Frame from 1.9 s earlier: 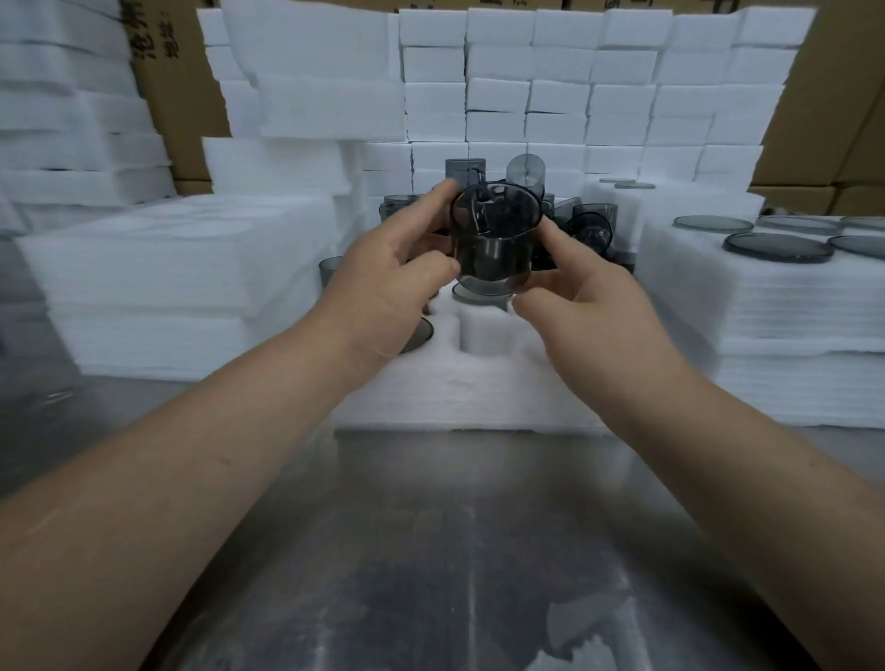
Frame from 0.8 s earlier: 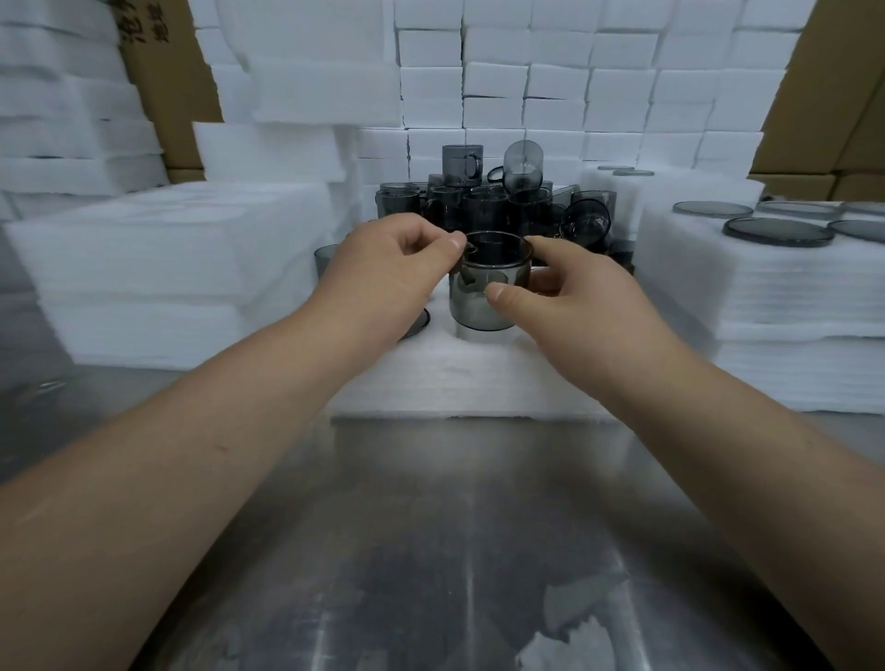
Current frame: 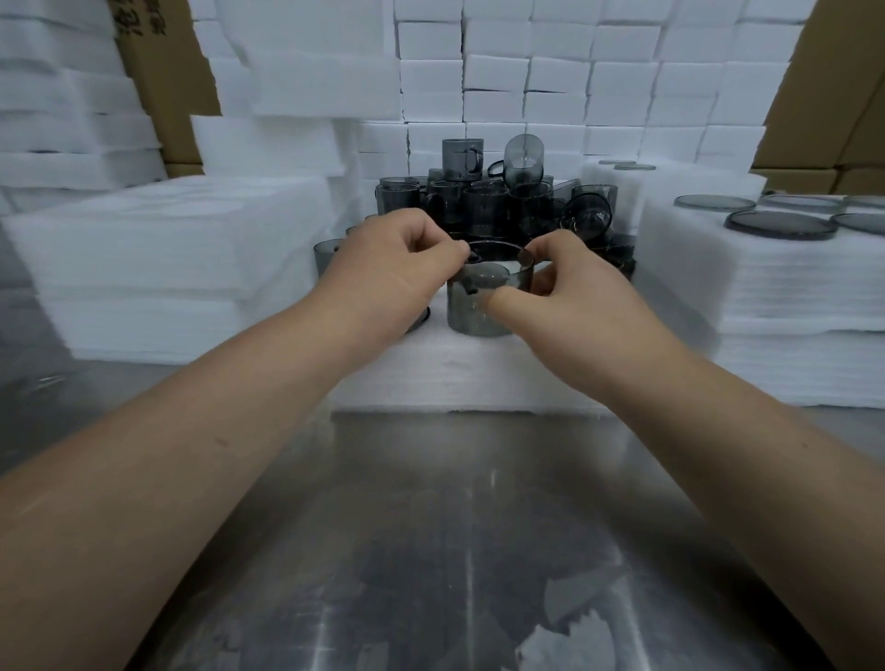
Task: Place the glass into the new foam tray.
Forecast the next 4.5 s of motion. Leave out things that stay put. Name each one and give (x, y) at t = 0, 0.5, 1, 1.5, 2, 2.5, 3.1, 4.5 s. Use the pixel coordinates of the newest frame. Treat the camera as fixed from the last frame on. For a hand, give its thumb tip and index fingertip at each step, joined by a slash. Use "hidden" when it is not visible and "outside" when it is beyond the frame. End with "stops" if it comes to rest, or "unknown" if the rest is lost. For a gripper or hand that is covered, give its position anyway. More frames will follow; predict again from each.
smoky glass mug: (488, 288) (486, 300) (484, 309) (486, 314) (491, 314) (481, 314) stops
left hand: (464, 236)/(456, 259) (474, 249)/(468, 267) (467, 270)/(494, 276) (474, 293)/(483, 311) (478, 284)/(482, 286) (456, 246)/(462, 266) (392, 211)/(391, 169) (480, 254)/(461, 239)
right hand: (478, 286)/(500, 262) (508, 277)/(523, 320) (492, 285)/(495, 281) (477, 299)/(497, 303) (477, 299)/(493, 320) (476, 298)/(472, 303) (477, 298)/(469, 295) (469, 272)/(486, 177)

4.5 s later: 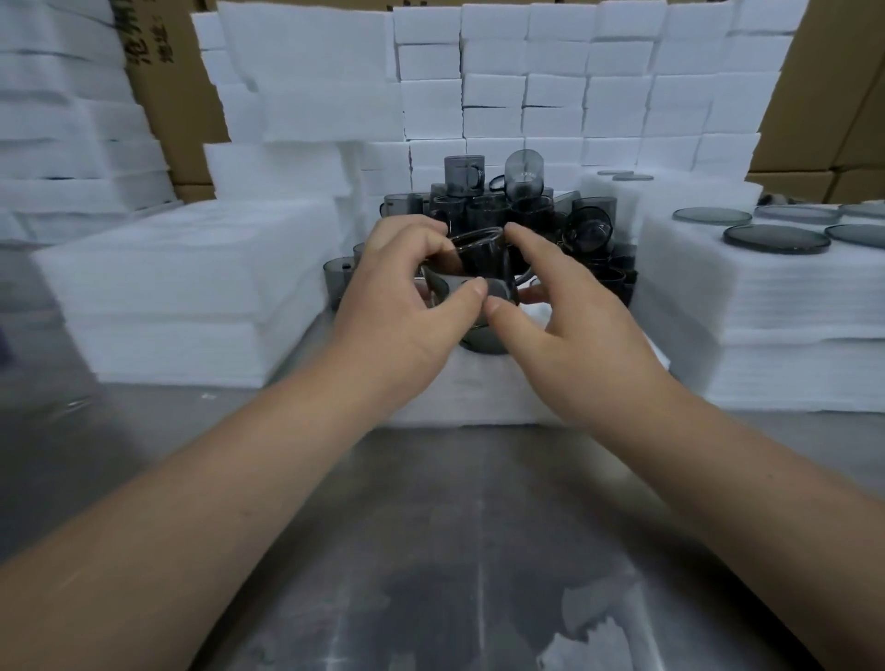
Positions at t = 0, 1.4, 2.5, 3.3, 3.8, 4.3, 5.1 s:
smoky glass mug: (470, 274) (518, 251) (502, 263) (503, 268) (557, 255) (572, 254) (587, 304)
left hand: (489, 277)/(471, 264) (470, 294)/(469, 228) (484, 266)/(464, 210) (485, 318)/(498, 215) (510, 324)/(491, 172) (506, 330)/(504, 332) (505, 332)/(502, 341)
right hand: (479, 295)/(492, 202) (465, 313)/(504, 223) (526, 241)/(513, 227) (500, 276)/(514, 230) (522, 240)/(591, 170) (553, 244)/(552, 231) (562, 277)/(570, 260)

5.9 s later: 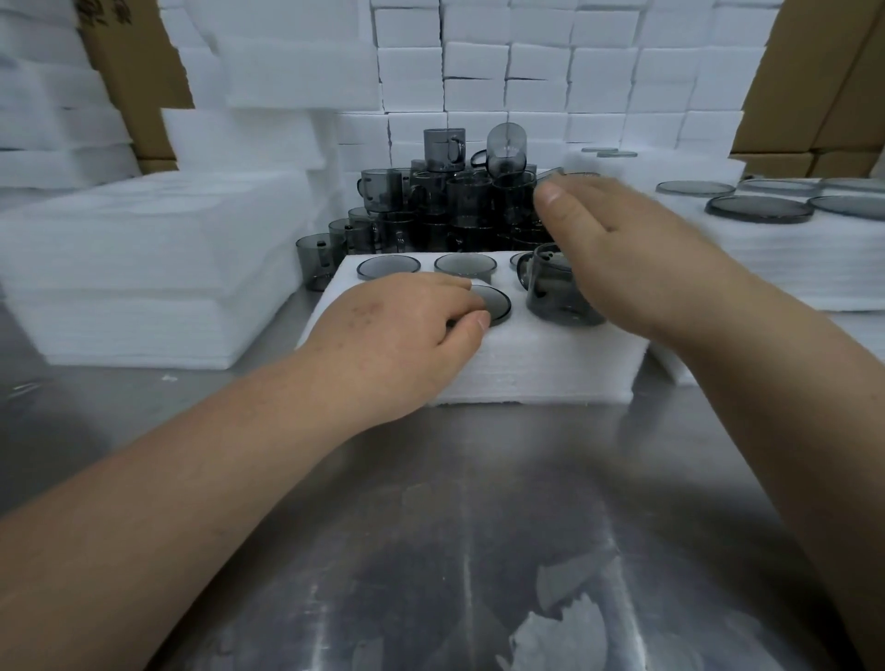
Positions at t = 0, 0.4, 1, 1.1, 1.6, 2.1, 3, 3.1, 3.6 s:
smoky glass mug: (564, 286) (544, 308) hidden hidden hidden hidden hidden hidden hidden
left hand: (480, 305)/(479, 319) (483, 307)/(482, 320) (483, 306)/(485, 321) (483, 303)/(484, 323) (468, 303)/(490, 280) (453, 303)/(479, 274) (403, 272)/(400, 290) (403, 270)/(400, 288) (406, 261)/(380, 261)
right hand: (536, 175)/(528, 207) (498, 250)/(501, 228) (485, 306)/(499, 260) (489, 309)/(499, 259) (487, 255)/(511, 265) (475, 291)/(472, 273) (480, 287)/(469, 258) (481, 285)/(470, 264) (483, 282)/(480, 284)

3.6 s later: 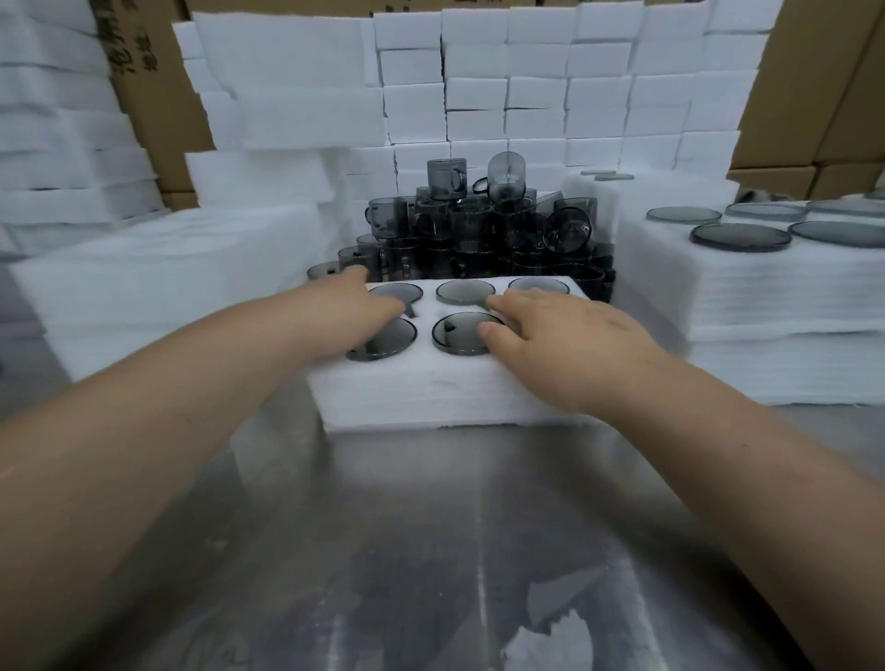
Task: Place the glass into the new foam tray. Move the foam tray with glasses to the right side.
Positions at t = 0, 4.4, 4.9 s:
white foam tray with glasses: (467, 360) (767, 186) (767, 186)

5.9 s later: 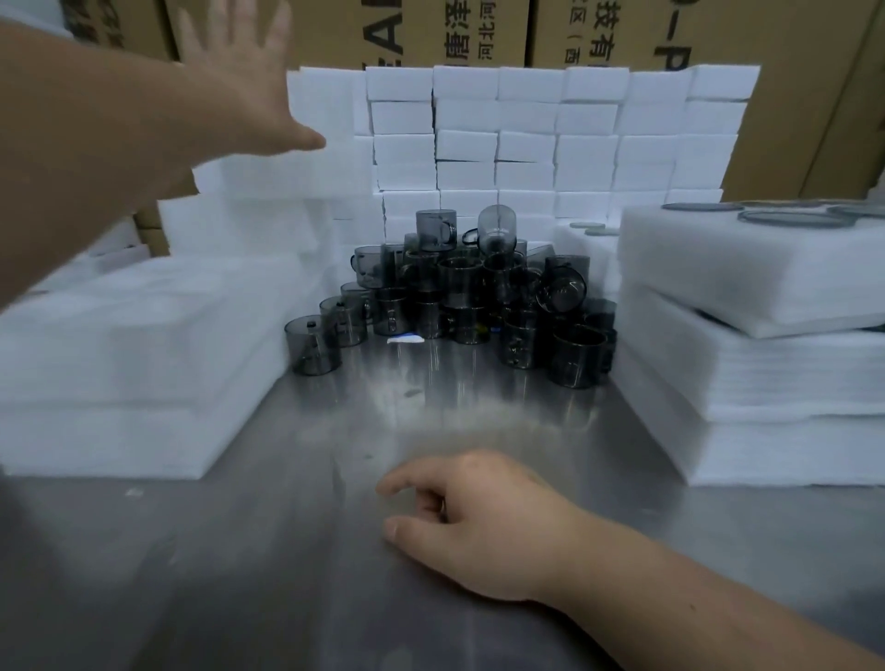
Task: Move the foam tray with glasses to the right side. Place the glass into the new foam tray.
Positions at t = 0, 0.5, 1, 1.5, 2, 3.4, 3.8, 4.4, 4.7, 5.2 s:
white six-hole foam tray: (283, 113) (332, 179) (386, 253) (447, 336) (442, 392) (457, 426) stops
smoky glass mug: (312, 344) (312, 344) hidden hidden hidden hidden (346, 261) (439, 334) (439, 343) (462, 310)

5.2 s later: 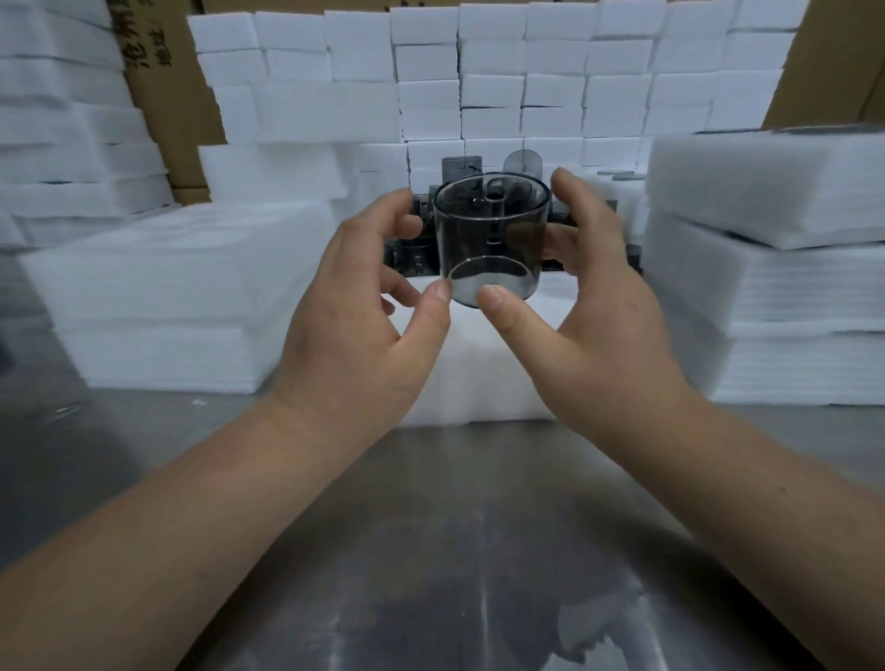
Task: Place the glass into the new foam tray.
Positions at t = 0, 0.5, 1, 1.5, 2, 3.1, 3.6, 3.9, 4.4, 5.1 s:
smoky glass mug: (491, 239) (488, 243) (488, 248) (480, 254) (469, 253) (466, 252) (439, 280) (343, 239) (404, 302) (410, 309)
left hand: (451, 280)/(428, 186) (420, 247)/(452, 204) (449, 244)/(433, 204) (484, 256)/(466, 222) (475, 274)/(418, 219) (467, 229)/(455, 193) (480, 295)/(443, 179) (344, 216)/(300, 142) (421, 295)/(402, 215) (433, 284)/(425, 240)
right hand: (477, 293)/(542, 168) (496, 282)/(550, 170) (512, 272)/(548, 164) (523, 272)/(512, 175) (507, 272)/(514, 162) (471, 300)/(487, 211) (439, 330)/(460, 212) (508, 299)/(492, 244) (499, 316)/(479, 285) (493, 314)/(479, 287)

